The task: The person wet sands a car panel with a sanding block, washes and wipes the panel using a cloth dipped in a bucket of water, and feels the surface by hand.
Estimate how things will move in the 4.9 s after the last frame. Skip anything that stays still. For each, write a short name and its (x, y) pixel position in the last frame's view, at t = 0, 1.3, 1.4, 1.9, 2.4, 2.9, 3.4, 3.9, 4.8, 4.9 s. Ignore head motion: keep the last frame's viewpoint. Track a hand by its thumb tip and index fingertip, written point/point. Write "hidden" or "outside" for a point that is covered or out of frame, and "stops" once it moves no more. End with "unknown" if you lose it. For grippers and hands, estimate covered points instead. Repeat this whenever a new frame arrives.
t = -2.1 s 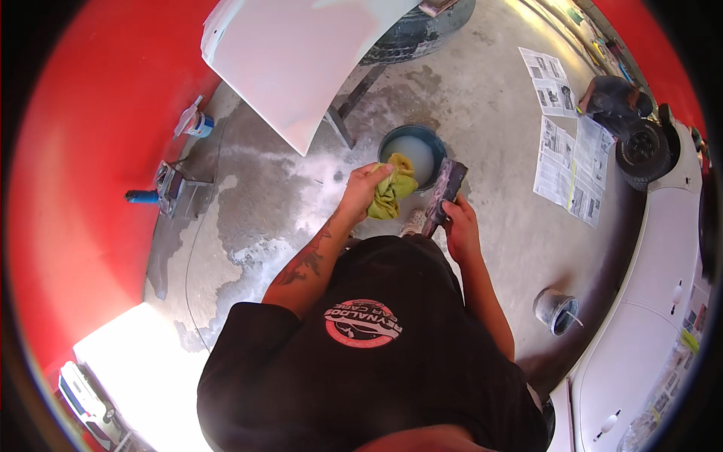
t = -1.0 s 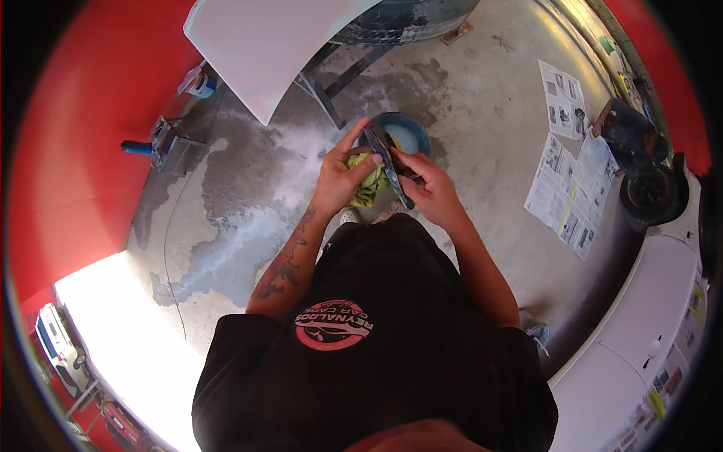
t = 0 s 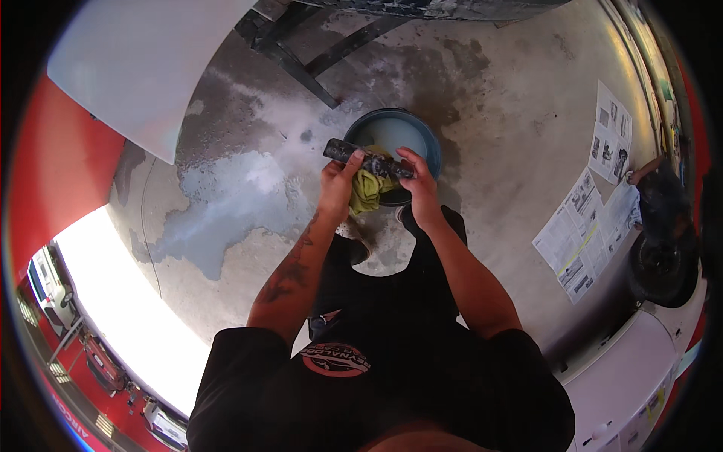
yellow-green cloth: (371, 186) (350, 73) outside (188, 113) (394, 154) (382, 173) stops
black sanding block with sandpaper: (371, 160) (380, 147) (381, 145) (379, 143) (276, 134) (172, 136) (182, 71) (226, 10) (153, 106) (123, 10)
left hand: (359, 152)/(364, 156) (380, 158)/(379, 143) (381, 160)/(381, 145) (379, 154)/(378, 141) (283, 150)/(273, 137) (170, 140)/(170, 124) (170, 97)/(176, 76) (209, 30)/(217, 6) (148, 122)/(150, 97) (117, 33)/(121, 4)
right hand: (392, 184)/(391, 156) (358, 96)/(338, 39) outside (239, 101)/(201, 97) (391, 155)/(390, 138) (358, 172)/(358, 152) (386, 127)/(396, 107) (408, 130)/(432, 111) stops

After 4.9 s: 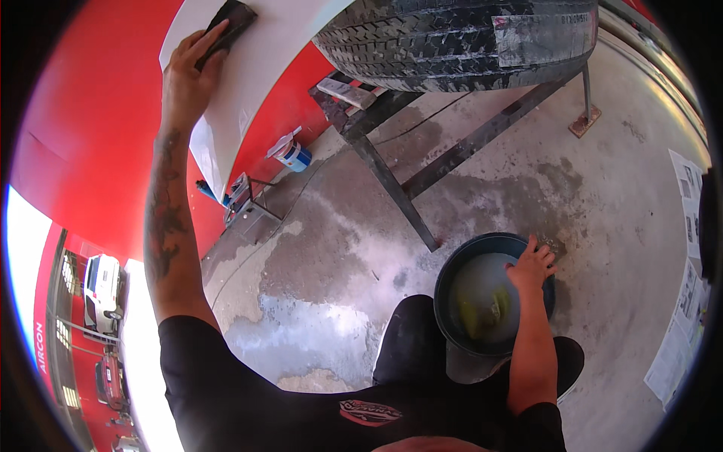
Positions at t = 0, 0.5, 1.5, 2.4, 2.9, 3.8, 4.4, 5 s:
black sanding block with sandpaper: (224, 32) (237, 81) (252, 133) (270, 14) (261, 109) (264, 63) (266, 37) (207, 53)
left hand: (216, 51)/(223, 24) (216, 111)/(229, 79) (241, 158)/(247, 129) (274, 23)/outside (240, 127)/(256, 99) outside (250, 69)/(257, 36) (205, 79)/(204, 54)
right hand: (508, 267)/(535, 236) (509, 267)/(535, 237) (511, 263)/(536, 237) (508, 262)/(532, 239) (506, 259)/(531, 239) (507, 250)/(530, 237) (505, 254)/(528, 235) (506, 256)/(530, 235)

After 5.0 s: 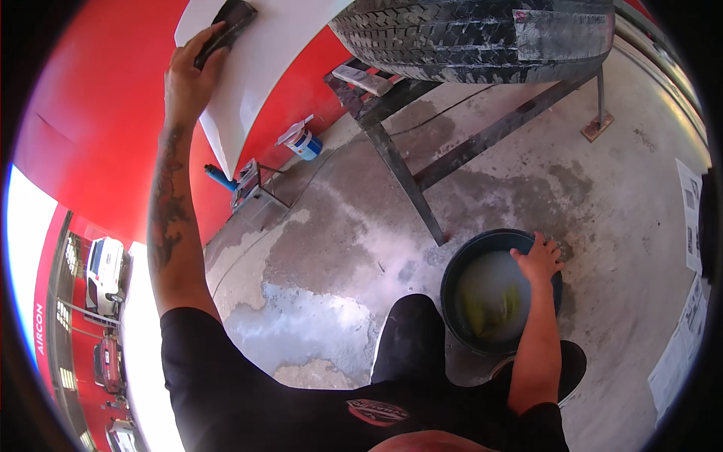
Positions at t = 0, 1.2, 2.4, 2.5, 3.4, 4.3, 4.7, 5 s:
black sanding block with sandpaper: (225, 31) (244, 9) (292, 62) (290, 65) (279, 83) (247, 75) (247, 111) (282, 11)
left hand: (221, 57)/(221, 32) (229, 28)/(234, 3) (269, 87)/(284, 56) outside (258, 112)/(264, 83) (232, 100)/(239, 68) (232, 134)/(242, 106) (259, 37)/(272, 8)

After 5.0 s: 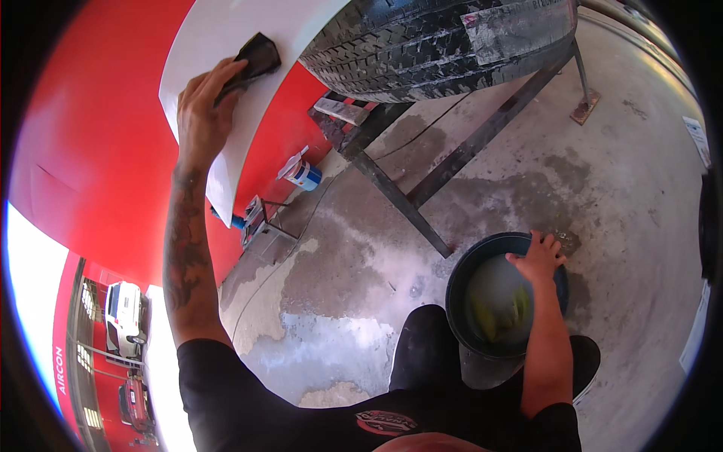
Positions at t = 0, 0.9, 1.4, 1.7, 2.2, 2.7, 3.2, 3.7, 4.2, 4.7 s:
black sanding block with sandpaper: (249, 64) (267, 26) (279, 5) (269, 112) (248, 120) (228, 128) (244, 193) (215, 111) (170, 88) (170, 104)
left hand: (233, 92)/(238, 63) (291, 23)/outside (279, 13)/outside (249, 141)/(256, 112) (289, 39)/(300, 10) (217, 155)/(219, 127) (232, 203)/(231, 176) (212, 138)/(208, 112) (175, 102)/(169, 86) (176, 123)/(169, 105)

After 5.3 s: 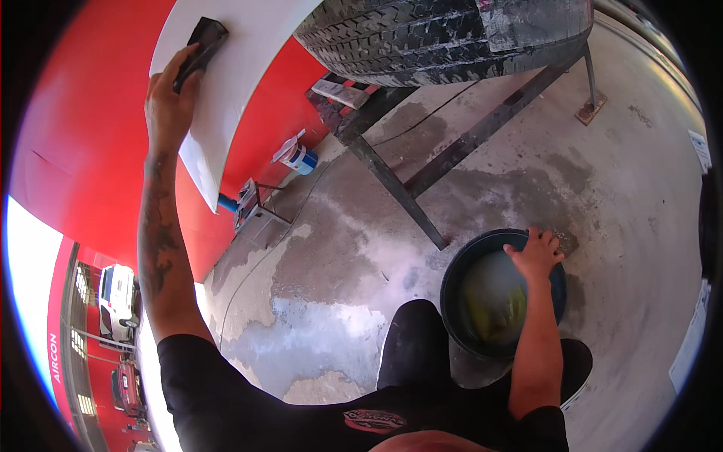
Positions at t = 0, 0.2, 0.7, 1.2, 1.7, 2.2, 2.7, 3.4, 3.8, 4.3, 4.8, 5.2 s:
black sanding block with sandpaper: (200, 50) (206, 20) outside (267, 82) (270, 80) (310, 8) (232, 35) (200, 19) (237, 160) (217, 106) (176, 66) (204, 136)
left hand: (195, 76)/(194, 50) (203, 47)/(202, 24) (250, 8)/outside (244, 106)/(258, 73) (248, 89)/(263, 59) (279, 23)/outside (219, 68)/(221, 39) (205, 36)/(204, 11) (224, 175)/(222, 147) (215, 137)/(209, 107) (183, 76)/(178, 53) (199, 160)/(193, 134)

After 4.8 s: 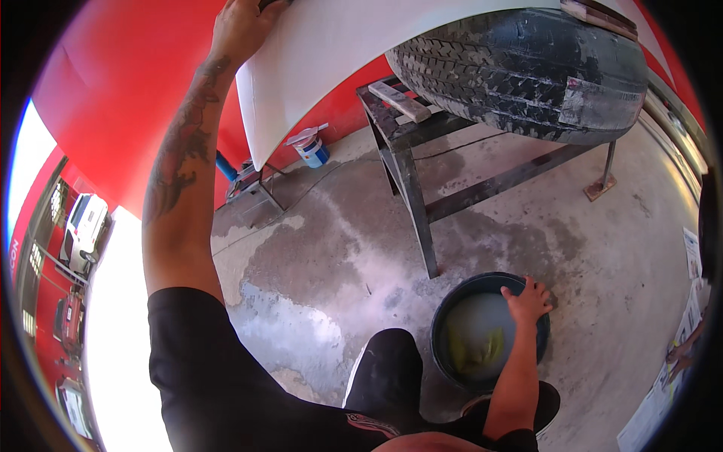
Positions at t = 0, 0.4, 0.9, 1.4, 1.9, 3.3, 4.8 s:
black sanding block with sandpaper: (271, 3) (273, 85) (255, 130) (252, 40) hidden outside (335, 76)
left hand: (273, 16)/outside (255, 108)/(264, 77) (245, 139)/(247, 110) (240, 68)/(245, 41) outside outside (330, 76)/(358, 48)

